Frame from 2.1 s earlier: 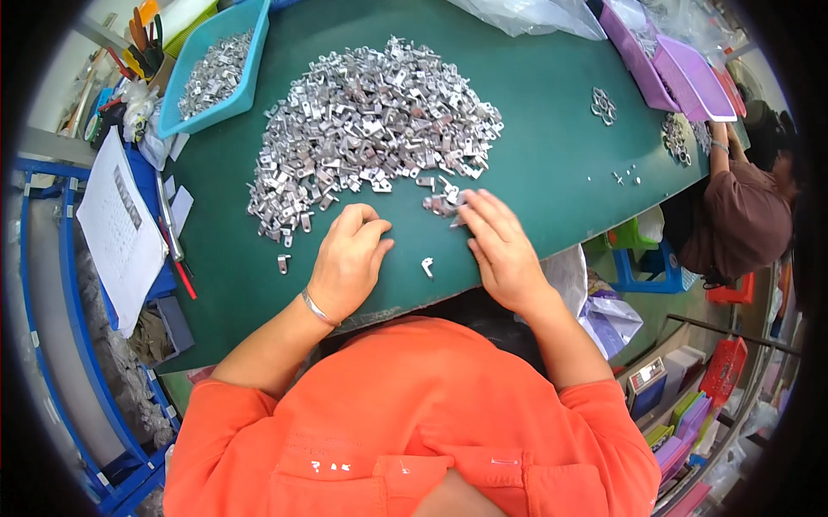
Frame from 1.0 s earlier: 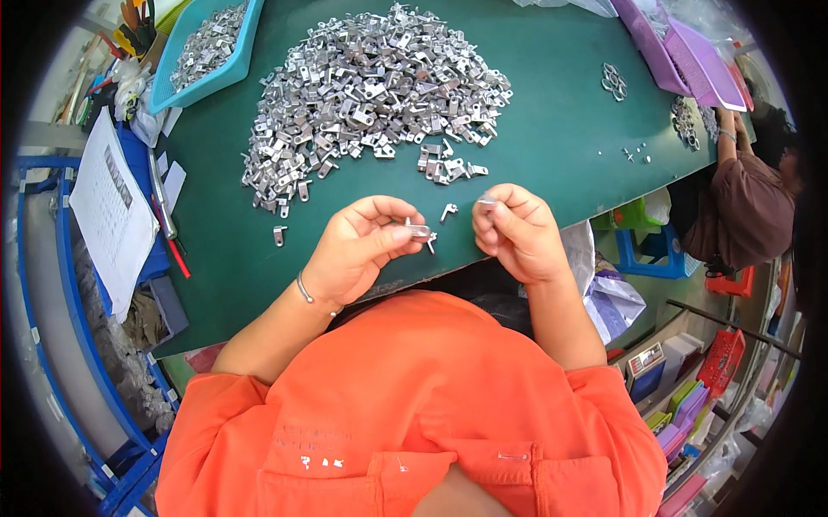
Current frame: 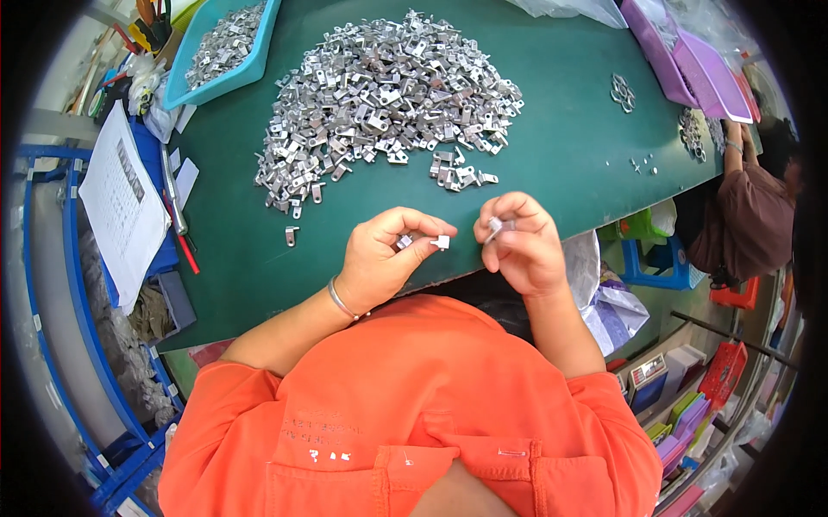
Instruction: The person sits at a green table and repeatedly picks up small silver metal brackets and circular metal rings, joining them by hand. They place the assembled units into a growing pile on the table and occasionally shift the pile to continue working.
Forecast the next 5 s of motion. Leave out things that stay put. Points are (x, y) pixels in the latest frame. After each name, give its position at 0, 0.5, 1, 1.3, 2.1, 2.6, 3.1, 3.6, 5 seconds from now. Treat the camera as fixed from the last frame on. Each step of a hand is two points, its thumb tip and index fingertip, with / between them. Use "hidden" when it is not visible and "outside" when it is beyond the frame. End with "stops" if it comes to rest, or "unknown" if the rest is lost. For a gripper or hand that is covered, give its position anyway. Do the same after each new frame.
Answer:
small silver metal bracket: (441, 242) (435, 241) (428, 230) hidden hidden hidden hidden hidden hidden
small silver metal bracket: (488, 178) (486, 182) (493, 216) hidden hidden hidden hidden hidden hidden
small silver metal bracket: hidden hidden hidden hidden hidden hidden (442, 176) (427, 156) hidden
bunch of silver metal brackets: (404, 242) (390, 256) (385, 233) (386, 226) (388, 210) (394, 191) (400, 174) (389, 201) (401, 166)
left hand: (436, 243)/(436, 238) (424, 238)/(417, 237) (418, 237)/(408, 226) (423, 210)/(424, 199) (401, 163)/(414, 173) (437, 167)/(437, 153) (431, 171)/(427, 166) (416, 164)/(426, 156) (424, 173)/(431, 158)
right hand: (503, 219)/(497, 208) (492, 192)/(494, 181) (489, 215)/(481, 205) (483, 195)/(485, 183) (476, 179)/(476, 173) (470, 160)/(469, 152) (487, 162)/(489, 172) (473, 170)/(475, 169) (477, 142)/(480, 125)

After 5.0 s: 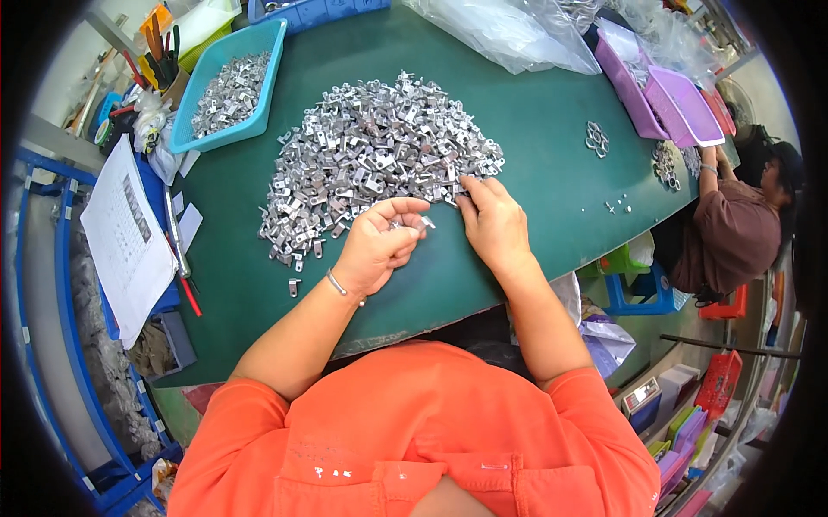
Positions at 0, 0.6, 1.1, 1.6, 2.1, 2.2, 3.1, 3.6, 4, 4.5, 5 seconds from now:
small silver metal bracket: hidden (463, 214) (459, 212) (443, 236) (331, 132) (276, 96) hidden hidden hidden hidden hidden
small silver metal bracket: hidden hidden hidden (456, 222) (456, 222) (456, 222) (456, 222) (465, 230) (502, 225) hidden hidden
small silver metal bracket: hidden hidden hidden (444, 207) (444, 207) (444, 207) (444, 207) (444, 207) (444, 207) (476, 206) hidden
bunch of silver metal brackets: (395, 225) (385, 253) (428, 282) (402, 244) (410, 265) (412, 269) (425, 305) (429, 289) stops
left hand: (415, 231)/(421, 217) (407, 223)/(401, 220) (433, 246)/(450, 257) (430, 235)/(435, 229) (314, 135)/(325, 141) (257, 105)/(268, 106) (423, 247)/(453, 261) (430, 252)/(450, 265) stops
right hand: (462, 199)/(464, 183) (469, 215)/(462, 217) (466, 220)/(459, 214) (450, 244)/(441, 235) (474, 194)/(474, 188) (473, 193)/(474, 189) (443, 269)/(444, 264) (473, 227)/(470, 233) (461, 218)/(470, 214) (497, 212)/(489, 210) (489, 214)/(493, 209)

